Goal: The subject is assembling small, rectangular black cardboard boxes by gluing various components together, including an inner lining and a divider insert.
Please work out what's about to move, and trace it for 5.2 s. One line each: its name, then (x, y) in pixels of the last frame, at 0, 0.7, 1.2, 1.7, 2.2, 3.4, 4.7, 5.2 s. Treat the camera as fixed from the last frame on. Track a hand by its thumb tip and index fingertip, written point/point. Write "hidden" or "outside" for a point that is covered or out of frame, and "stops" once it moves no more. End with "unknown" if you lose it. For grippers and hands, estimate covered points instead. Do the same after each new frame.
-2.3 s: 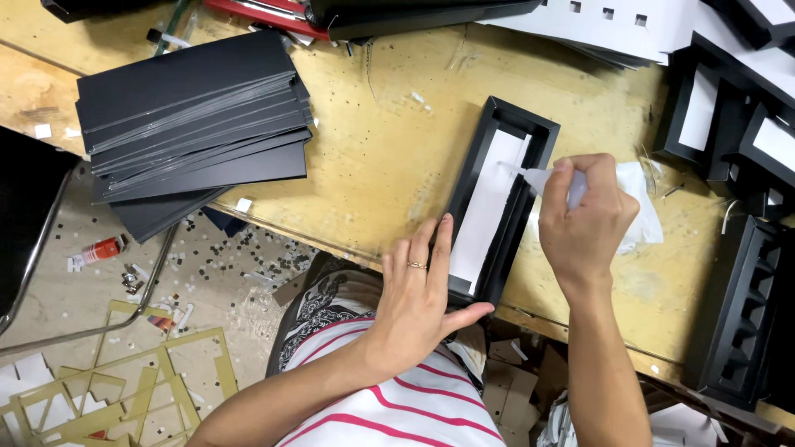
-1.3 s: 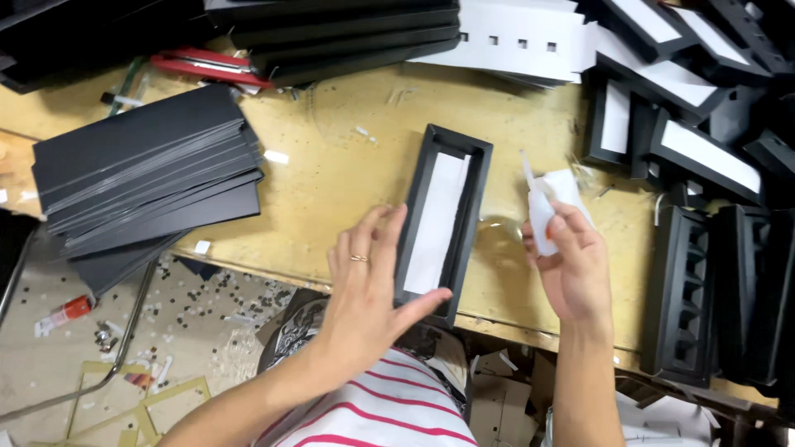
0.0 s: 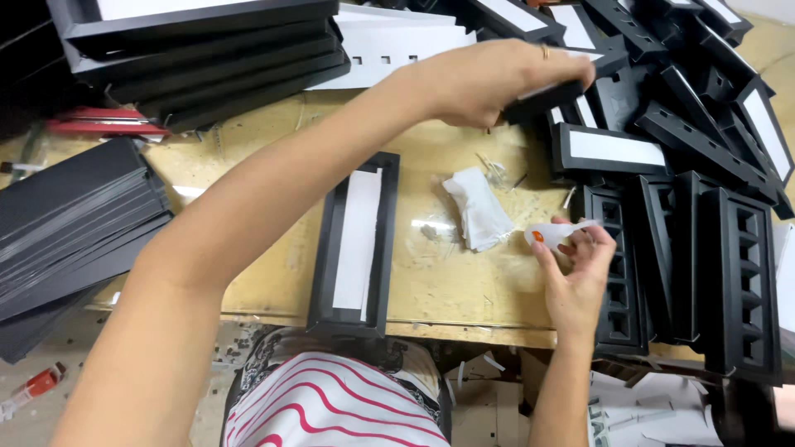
black cardboard box tray with white lining: (356, 245) (356, 245) (360, 238) (377, 244) (375, 240) (355, 263) (363, 217) (408, 202)
black divider insert with square holes: (559, 82) (385, 159) (356, 240) (362, 243) (360, 227) (342, 265) (353, 225) (399, 210)
left hand: (516, 103)/(577, 90) (353, 180)/(359, 62) (342, 241)/(338, 138) (356, 238)/(353, 148) (357, 240)/(356, 152) (303, 240)/(295, 206) (326, 224)/(326, 209) (364, 275)/(369, 239)
right hand: (538, 245)/(580, 228) (420, 236)/(443, 182) (365, 298)/(369, 249) (366, 303)/(364, 254) (351, 278)/(358, 236) (399, 341)/(415, 298) (392, 318)/(396, 283) (426, 312)/(426, 283)

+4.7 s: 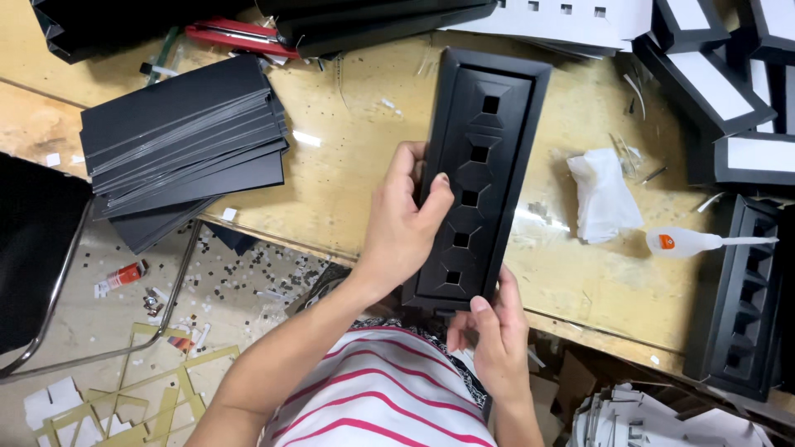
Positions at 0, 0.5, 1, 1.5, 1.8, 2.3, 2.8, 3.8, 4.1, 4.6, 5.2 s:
black cardboard box tray with white lining: (477, 183) (532, 175) (500, 175) (516, 194) (520, 198) (499, 181) (492, 171) (516, 170) (508, 183) (503, 196) (524, 226)
black divider insert with square holes: (473, 189) (531, 181) (506, 184) (525, 200) (531, 205) (511, 190) (504, 181) (532, 180) (526, 190) (518, 204) (537, 231)
left hand: (445, 182)/(445, 166) (479, 245)/(485, 208) (445, 196)/(491, 185) (476, 222)/(488, 177) (483, 222)/(497, 183) (467, 204)/(489, 166) (460, 218)/(457, 161) (483, 269)/(479, 181) (477, 265)/(476, 184) (476, 249)/(483, 184) (491, 251)/(520, 216)
right hand: (482, 295)/(488, 260) (520, 297)/(524, 267) (497, 292)/(515, 272) (482, 283)/(488, 268) (483, 279)/(485, 278) (470, 303)/(467, 291) (480, 291)/(479, 278) (496, 263)/(503, 272) (506, 254)/(513, 240) (510, 253)/(519, 248) (511, 269)/(519, 258)

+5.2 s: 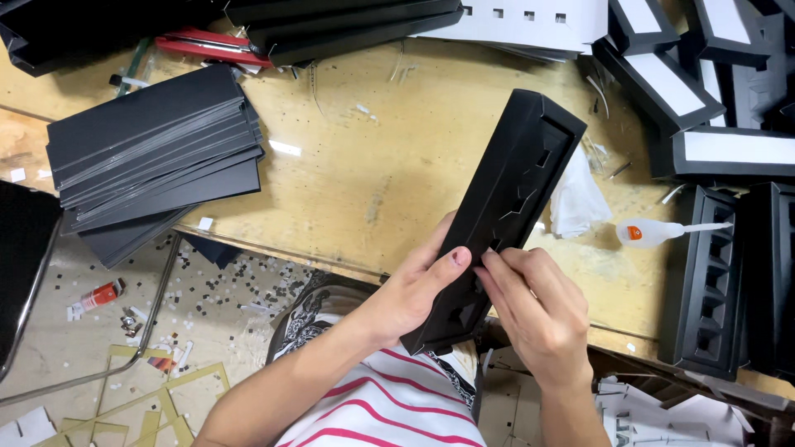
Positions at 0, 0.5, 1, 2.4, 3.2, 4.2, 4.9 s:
black cardboard box tray with white lining: (497, 223) (469, 195) (479, 196) (500, 230) (497, 207) (503, 234) (498, 228)
black divider insert with square holes: (508, 227) (482, 201) (492, 202) (511, 234) (512, 212) (510, 242) (509, 235)
left hand: (464, 248)/(493, 214) (447, 240)/(450, 181) (453, 248)/(460, 186) (463, 263)/(495, 223) (470, 266)/(480, 198) (463, 259)/(493, 216) (463, 261)/(488, 210)
right hand: (487, 265)/(493, 255) (469, 263)/(466, 257) (494, 250)/(487, 256) (510, 229)/(513, 231) (491, 246)/(488, 267) (538, 207)/(551, 190) (543, 221)/(542, 212)

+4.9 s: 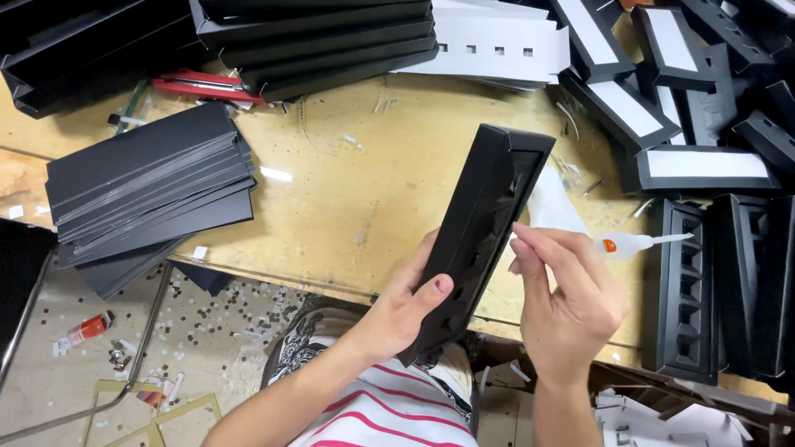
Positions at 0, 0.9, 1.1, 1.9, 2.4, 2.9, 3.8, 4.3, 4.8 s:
small translucent glue bottle: (625, 245) (625, 245) (625, 245) (625, 245) (625, 245) (625, 245) (625, 245) (625, 245) (640, 239)
black cardboard box tray with white lining: (478, 242) (488, 254) (488, 257) (482, 263) (489, 259) (446, 205) (696, 315) (707, 294) (707, 294)
black divider insert with square holes: (488, 248) (502, 263) (501, 266) (492, 269) (502, 266) (454, 209) (703, 316) (714, 292) (714, 292)
black cardboard box tray with white lining: hidden hidden hidden outside outside outside outside (348, 21) (376, 50)
left hand: (447, 275)/(469, 226) (462, 298)/(479, 238) (463, 298)/(477, 238) (450, 287)/(462, 245) (469, 288)/(488, 232) (408, 218)/(454, 220) (359, 286)/(373, 231) unknown
right hand: (518, 234)/(517, 226) (529, 200)/(556, 206) (549, 198)/(555, 212) (558, 192)/(576, 175) (544, 206)/(522, 210) (414, 311)/(451, 238) (656, 391)/(746, 390) (686, 336)/(774, 369) (626, 235)/(675, 221)

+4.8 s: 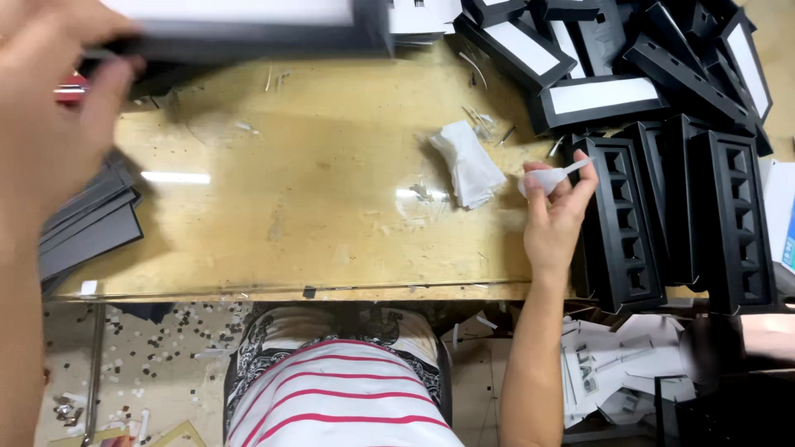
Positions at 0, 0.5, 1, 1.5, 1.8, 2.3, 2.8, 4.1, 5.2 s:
small translucent glue bottle: (544, 180) (443, 178) (355, 163) (335, 158) (333, 159) (343, 168) (358, 204) (387, 306) (390, 316)
black cardboard box tray with white lining: (230, 22) (361, 223) (348, 227) (357, 224) (357, 225) (358, 226) (354, 226) (363, 235) (362, 235)
left hand: (161, 72)/(168, 59) (283, 199)/(315, 184) (345, 316)/(298, 189) (361, 326)/(313, 202) (364, 328)/(315, 201) (364, 328)/(317, 200) (369, 330)/(314, 203) (379, 343)/(315, 218) (379, 344)/(315, 218)
right hand: (534, 179)/(575, 157) (462, 179)/(484, 169) (386, 135)/(388, 148) (370, 133)/(376, 140) (370, 133)/(374, 140) (377, 142)/(379, 150) (389, 180)/(392, 186) (429, 283)/(431, 286) (431, 293)/(432, 297)

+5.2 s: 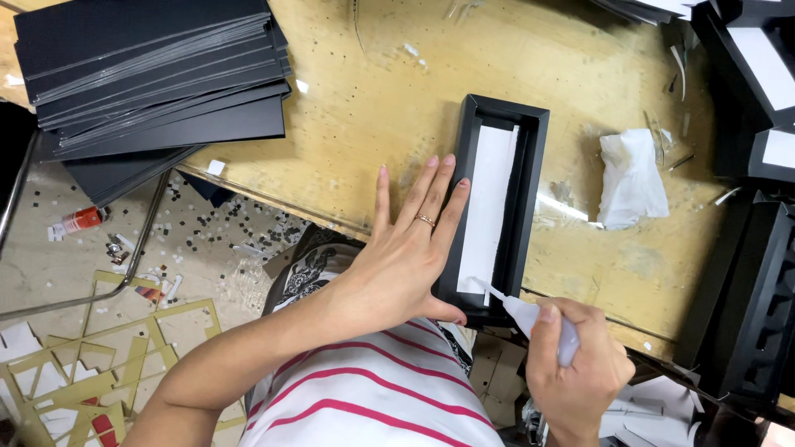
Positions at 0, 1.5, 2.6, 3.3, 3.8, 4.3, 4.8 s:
small translucent glue bottle: (544, 327) (542, 281) (558, 160) (559, 160) (557, 196) (551, 232) (534, 311)
right hand: (554, 304)/(550, 307) (546, 257)/(558, 282) (567, 130)/(584, 183) (569, 128)/(582, 182) (565, 167)/(577, 217) (557, 206)/(574, 254) (537, 287)/(545, 321)

